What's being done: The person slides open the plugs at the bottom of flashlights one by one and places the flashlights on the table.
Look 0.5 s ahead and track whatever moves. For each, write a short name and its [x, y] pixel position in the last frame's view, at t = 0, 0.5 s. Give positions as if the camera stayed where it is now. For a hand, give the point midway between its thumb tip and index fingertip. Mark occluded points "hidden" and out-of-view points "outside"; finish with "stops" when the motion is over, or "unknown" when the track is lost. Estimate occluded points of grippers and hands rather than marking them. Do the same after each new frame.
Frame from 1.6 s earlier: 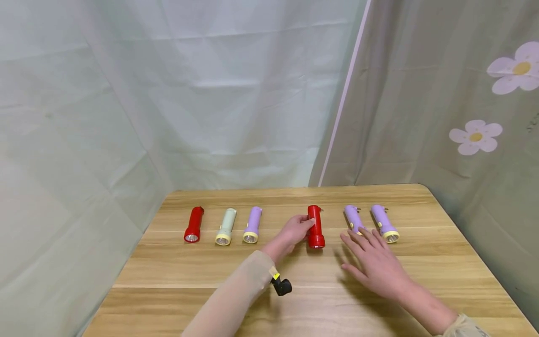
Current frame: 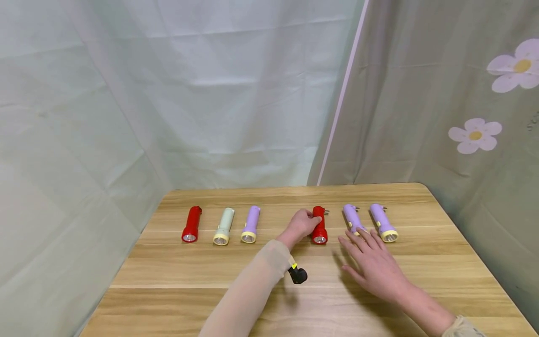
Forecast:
left hand: [307, 218] [295, 207]

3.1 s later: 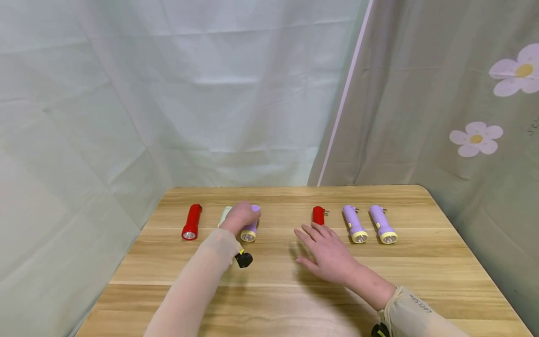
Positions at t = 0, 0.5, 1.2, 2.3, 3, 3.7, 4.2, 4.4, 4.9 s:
purple flashlight with yellow rim: [252, 226] [252, 225] [255, 216] [268, 227] [276, 233] [282, 216] [286, 216] [286, 216] [291, 215]
left hand: [245, 218] [245, 215] [247, 206] [260, 219] [268, 228] [278, 218] [282, 217] stops
right hand: [287, 245] [288, 246] [290, 246] [299, 248] [304, 240] [299, 222] [292, 217] stops

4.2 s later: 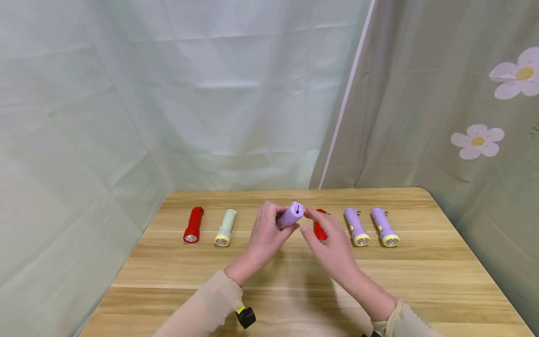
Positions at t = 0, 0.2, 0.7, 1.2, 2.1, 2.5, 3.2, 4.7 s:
purple flashlight with yellow rim: [287, 218] [287, 219] [292, 217] [296, 217] [299, 220] stops
left hand: [284, 219] [285, 219] [286, 218] [290, 217] [294, 221] stops

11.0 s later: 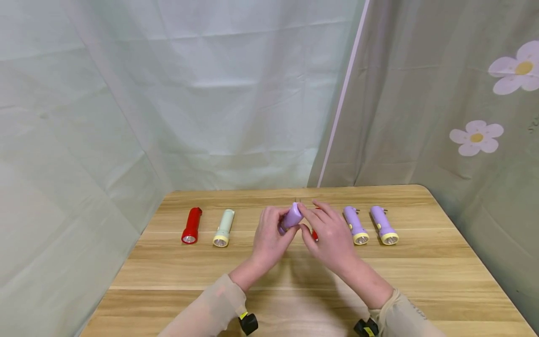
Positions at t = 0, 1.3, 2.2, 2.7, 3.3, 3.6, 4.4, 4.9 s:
left hand: [285, 219] [275, 217] [275, 217] [277, 215] [279, 215] [277, 216] [277, 217] [273, 214]
right hand: [291, 216] [312, 228] [314, 244] [316, 247] stops

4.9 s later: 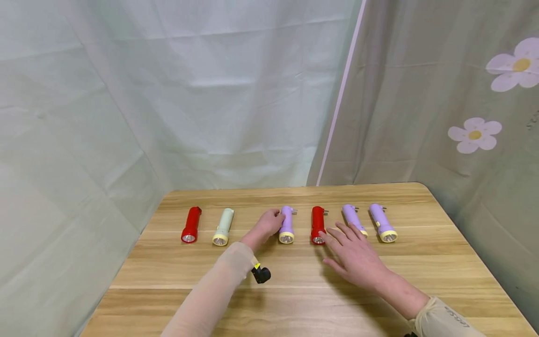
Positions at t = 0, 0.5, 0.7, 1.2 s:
left hand: [273, 213] [261, 205] [255, 208] [228, 220]
right hand: [314, 247] [316, 243] [316, 240] [314, 236]

